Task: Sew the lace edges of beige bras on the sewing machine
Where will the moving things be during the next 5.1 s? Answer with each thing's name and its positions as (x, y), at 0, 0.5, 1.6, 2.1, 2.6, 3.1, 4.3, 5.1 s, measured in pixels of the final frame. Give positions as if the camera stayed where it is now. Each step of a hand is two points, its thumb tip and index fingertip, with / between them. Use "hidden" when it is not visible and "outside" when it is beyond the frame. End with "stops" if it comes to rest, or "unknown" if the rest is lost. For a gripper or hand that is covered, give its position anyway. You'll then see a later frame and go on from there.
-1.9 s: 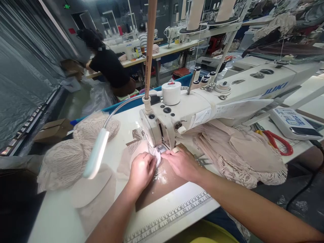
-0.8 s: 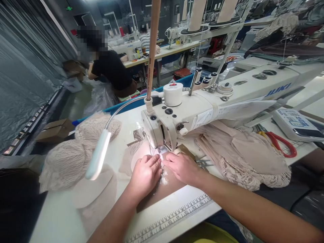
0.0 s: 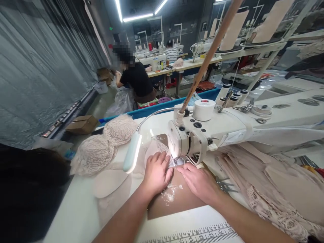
beige lace bra cup: (154, 153) (144, 156) (144, 153) stops
beige lace bra cup: (111, 189) (111, 189) (186, 210) (180, 220) (179, 198) (185, 207) (172, 194) (169, 189)
left hand: (172, 169)/(171, 158) (158, 162)/(155, 149) (171, 202)/(175, 197) (173, 189)/(167, 186) (162, 171)/(163, 170) (179, 197)/(185, 189) (172, 175)/(176, 165) (174, 177)/(178, 174)
right hand: (186, 173)/(177, 169) (186, 174)/(177, 172) (191, 178)/(182, 176) (193, 204)/(181, 193) (185, 188)/(190, 193) (186, 182)/(187, 186) (183, 174)/(180, 171) (188, 175)/(185, 181)

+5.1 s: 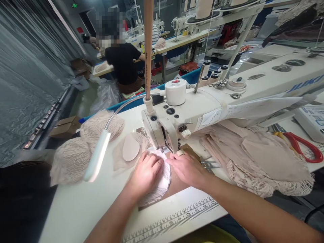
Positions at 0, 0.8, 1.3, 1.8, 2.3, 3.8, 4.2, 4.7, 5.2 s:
beige lace bra cup: (157, 179) (155, 178) (156, 177) (154, 173) (153, 170) (150, 163) (149, 163) (148, 162) (147, 161)
left hand: (160, 167)/(165, 163) (159, 169)/(168, 161) (159, 167)/(166, 158) (157, 164)/(164, 156) (158, 163)/(162, 154) (157, 166)/(160, 165) (158, 168)/(166, 161) (160, 167)/(163, 158) (160, 174)/(164, 167)
right hand: (174, 162)/(171, 167) (174, 156)/(166, 156) (173, 160)/(165, 159) (173, 160)/(166, 160) (173, 159)/(164, 158) (173, 165)/(166, 166) (175, 165)/(167, 166) (172, 161)/(165, 159) (175, 172)/(168, 174)

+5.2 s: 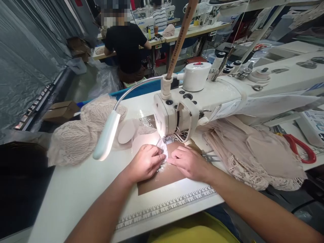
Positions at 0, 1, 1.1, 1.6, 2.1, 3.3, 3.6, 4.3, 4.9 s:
beige lace bra cup: (149, 150) (150, 147) (150, 146) (148, 144) (144, 140) (153, 159) (151, 156) (150, 156) (151, 152)
left hand: (162, 162)/(167, 157) (161, 156)/(167, 149) (161, 155)/(167, 149) (160, 154)/(167, 147) (157, 149)/(164, 145) (167, 159)/(169, 150) (162, 158)/(167, 147) (155, 145)/(151, 153) (165, 167)/(162, 159)
right hand: (176, 162)/(169, 163) (175, 161)/(172, 164) (176, 161)/(172, 164) (176, 156)/(170, 158) (176, 151)/(166, 148) (176, 152)/(169, 153) (175, 152)/(169, 152) (169, 155)/(164, 146) (166, 153)/(165, 158)

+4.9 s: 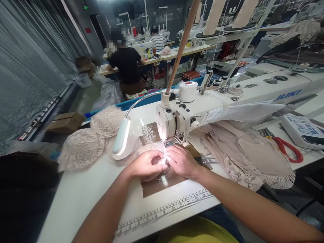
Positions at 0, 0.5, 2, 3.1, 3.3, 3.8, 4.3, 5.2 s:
beige lace bra cup: (154, 155) (155, 156) (148, 150) (146, 158) (166, 171) (163, 180) (166, 187) (166, 189)
small metal thread snips: (208, 160) (208, 160) (208, 160) (199, 160) (195, 158) (199, 157) (187, 157) (177, 159)
left hand: (168, 167)/(165, 162) (164, 160)/(160, 168) (159, 154)/(165, 147) (154, 162)/(157, 165) (172, 188)/(176, 177) (160, 163)/(157, 154) (163, 169)/(163, 163) (164, 166)/(165, 166)
right hand: (168, 155)/(167, 161) (173, 156)/(169, 156) (170, 161)/(168, 158) (204, 161)/(194, 160) (208, 163)/(200, 162) (204, 159)/(199, 159) (187, 160)/(181, 158) (173, 163)/(167, 159)

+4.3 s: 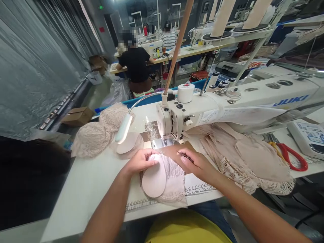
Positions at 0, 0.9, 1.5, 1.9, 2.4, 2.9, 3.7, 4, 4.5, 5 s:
beige lace bra cup: (130, 144) (130, 144) (130, 144) (130, 144) (130, 144) (130, 144) (130, 144) (130, 144) (138, 149) (140, 173)
beige lace bra cup: (161, 178) (161, 180) (161, 183) (162, 186) (163, 185) (166, 187) (167, 191) (167, 192) (164, 190) (194, 189)
small metal thread snips: (183, 155) (173, 155) (170, 159) (166, 157) (171, 158) (168, 160) (171, 161) (167, 162) (158, 182) (176, 157)
left hand: (159, 162)/(160, 157) (161, 160)/(162, 161) (163, 163)/(156, 169) (166, 165)/(157, 171) (150, 165)/(153, 158) (152, 165)/(150, 163) (164, 166)/(159, 174) (166, 167)/(156, 175) (141, 148)/(139, 138) (148, 154)/(145, 158)
right hand: (182, 157)/(177, 154) (170, 158)/(164, 154) (165, 159)/(163, 161) (163, 160)/(161, 158) (168, 162)/(168, 163) (163, 162)/(165, 166) (167, 163)/(165, 163) (163, 165)/(162, 167) (165, 178)/(159, 178) (171, 161)/(168, 161)

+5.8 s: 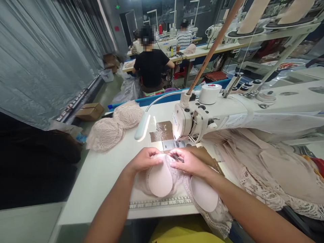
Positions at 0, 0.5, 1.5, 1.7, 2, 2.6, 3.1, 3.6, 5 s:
beige lace bra cup: (160, 178) (161, 179) (164, 178) (163, 179) (167, 182) (166, 180) (163, 175) (164, 177) (167, 178)
left hand: (163, 162)/(162, 159) (168, 162)/(167, 163) (170, 163)/(167, 167) (171, 164)/(165, 167) (168, 164)/(164, 168) (167, 165)/(165, 163) (169, 162)/(170, 163) (170, 164)/(168, 168) (172, 165)/(165, 170)
right hand: (170, 164)/(171, 159) (171, 158)/(171, 160) (172, 160)/(171, 163) (172, 163)/(170, 160) (169, 162)/(170, 163) (172, 161)/(175, 163) (175, 157)/(173, 158) (172, 162)/(171, 163) (173, 165)/(171, 164)

